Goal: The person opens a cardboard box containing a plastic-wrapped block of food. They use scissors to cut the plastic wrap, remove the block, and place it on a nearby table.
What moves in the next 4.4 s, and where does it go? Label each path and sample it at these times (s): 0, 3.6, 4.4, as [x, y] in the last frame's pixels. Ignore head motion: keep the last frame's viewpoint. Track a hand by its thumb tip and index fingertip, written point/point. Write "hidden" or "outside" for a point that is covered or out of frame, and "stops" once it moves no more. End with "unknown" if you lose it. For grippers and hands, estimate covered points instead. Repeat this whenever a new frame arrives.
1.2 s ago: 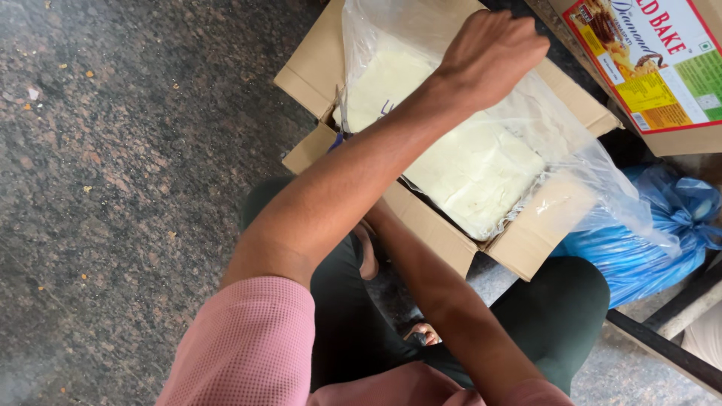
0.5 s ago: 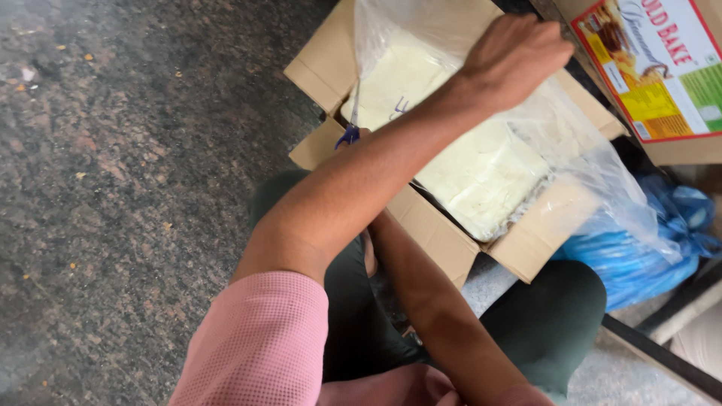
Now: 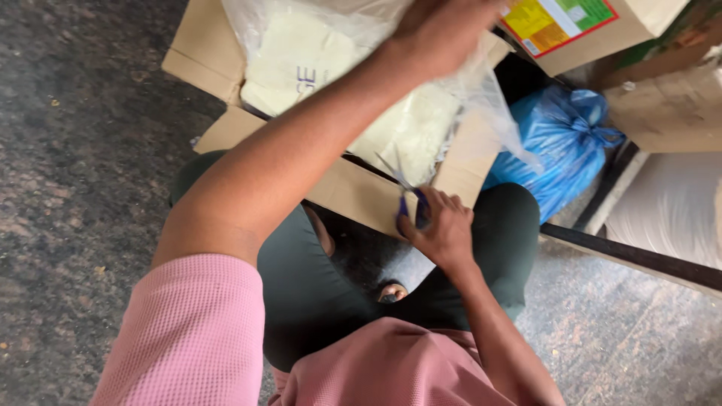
blue-handled scissors: [407, 192] outside outside
clear plastic wrap: [434, 79] [22, 31] outside
left hand: [497, 64]/[521, 29] outside outside
right hand: [400, 219]/[415, 188] outside outside

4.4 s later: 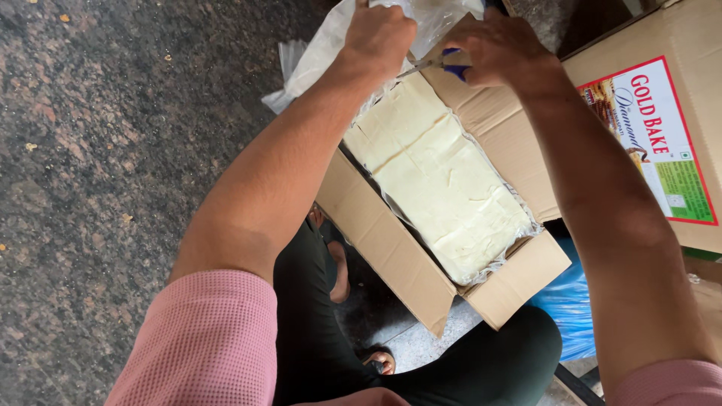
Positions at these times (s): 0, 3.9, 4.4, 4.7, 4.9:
blue-handled scissors: [441, 64] [353, 108] [380, 123] [529, 306] [570, 353]
clear plastic wrap: [417, 20] hidden hidden hidden [455, 102]
right hand: [472, 79]/[449, 49] [376, 113]/[357, 98] [398, 137]/[389, 122] [513, 325]/[532, 303] [552, 374]/[577, 351]

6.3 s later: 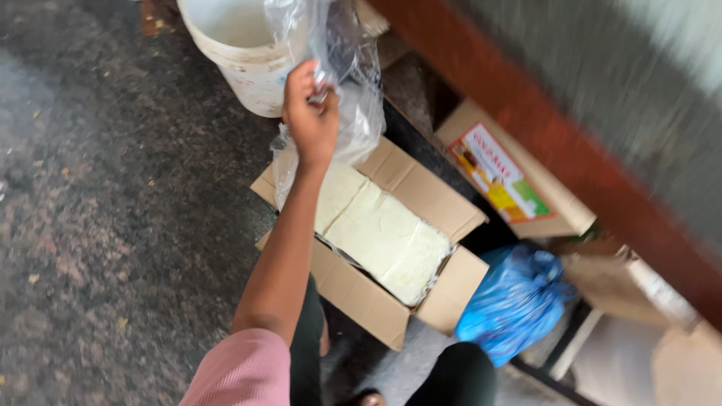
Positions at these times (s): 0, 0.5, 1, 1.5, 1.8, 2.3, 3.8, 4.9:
clear plastic wrap: [344, 90] outside hidden outside outside outside outside outside
left hand: [328, 93]/[313, 67] [3, 255]/outside outside outside outside outside outside outside

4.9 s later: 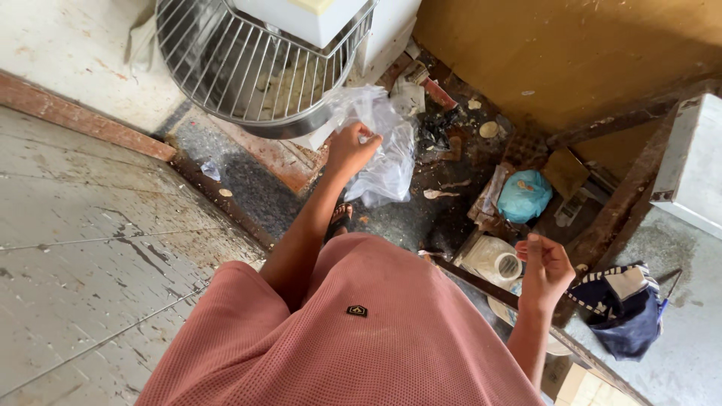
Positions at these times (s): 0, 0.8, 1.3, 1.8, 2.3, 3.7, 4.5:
clear plastic wrap: [378, 147] [370, 171] [454, 96] [403, 212] stops
left hand: [381, 139]/[369, 136] [404, 139]/[391, 143] [396, 122]/[390, 113] [375, 174]/[372, 168] [341, 205]/[338, 198] [322, 180]/[321, 173] [331, 198]/[334, 192]
right hand: [533, 238]/[529, 239] [516, 259]/[512, 259] [518, 258]/[515, 255] [513, 254]/[510, 254] [456, 255]/[458, 251] [428, 268]/[431, 259] [437, 335]/[439, 326]

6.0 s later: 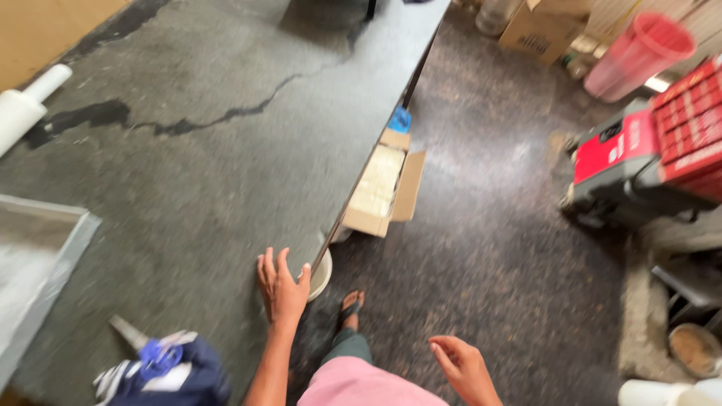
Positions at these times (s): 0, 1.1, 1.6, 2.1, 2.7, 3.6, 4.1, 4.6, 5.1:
left hand: [305, 266]/[285, 247] [298, 246]/[240, 233] [293, 275]/[234, 262] [379, 368]/[360, 371] outside [397, 390]/[395, 385] [394, 389]/[392, 384] [394, 388]/[392, 385] [388, 397]/[386, 392]
right hand: [434, 348]/[434, 342] [477, 203]/[474, 202] [455, 218]/[451, 213] [459, 290]/[449, 287] [404, 359]/[395, 353] [356, 324]/[345, 326] [359, 325]/[347, 326] [358, 324]/[345, 322] [354, 333]/[336, 328]

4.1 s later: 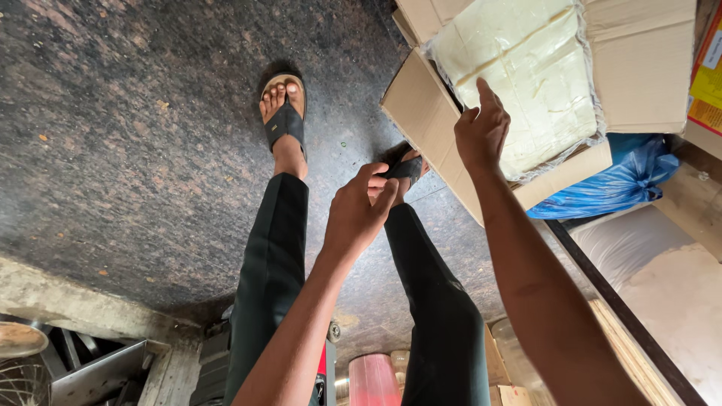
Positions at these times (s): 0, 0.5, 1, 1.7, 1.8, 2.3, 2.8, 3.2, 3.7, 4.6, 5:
cream-colored slab of shortening: [467, 90] [466, 81] [472, 82] [460, 76] [464, 76] [466, 72] [460, 72] [482, 87] [573, 123] [547, 114] [544, 115]
left hand: [395, 179]/[383, 164] [393, 177]/[380, 162] [387, 164]/[376, 149] [386, 157]/[376, 143] [384, 156]/[375, 142] [381, 160]/[372, 147] [388, 168]/[378, 154] [396, 171]/[384, 156] [407, 176]/[396, 162] [508, 127]/[519, 35] [513, 133]/[513, 38]
right hand: [476, 109]/[481, 80] [472, 105]/[481, 75] [462, 90]/[472, 48] [458, 92]/[470, 64] [464, 92]/[474, 71] [471, 91]/[481, 61] [472, 112]/[475, 73] [508, 140]/[507, 96] [581, 176]/[593, 150] [542, 162]/[553, 138] [517, 155]/[545, 132]

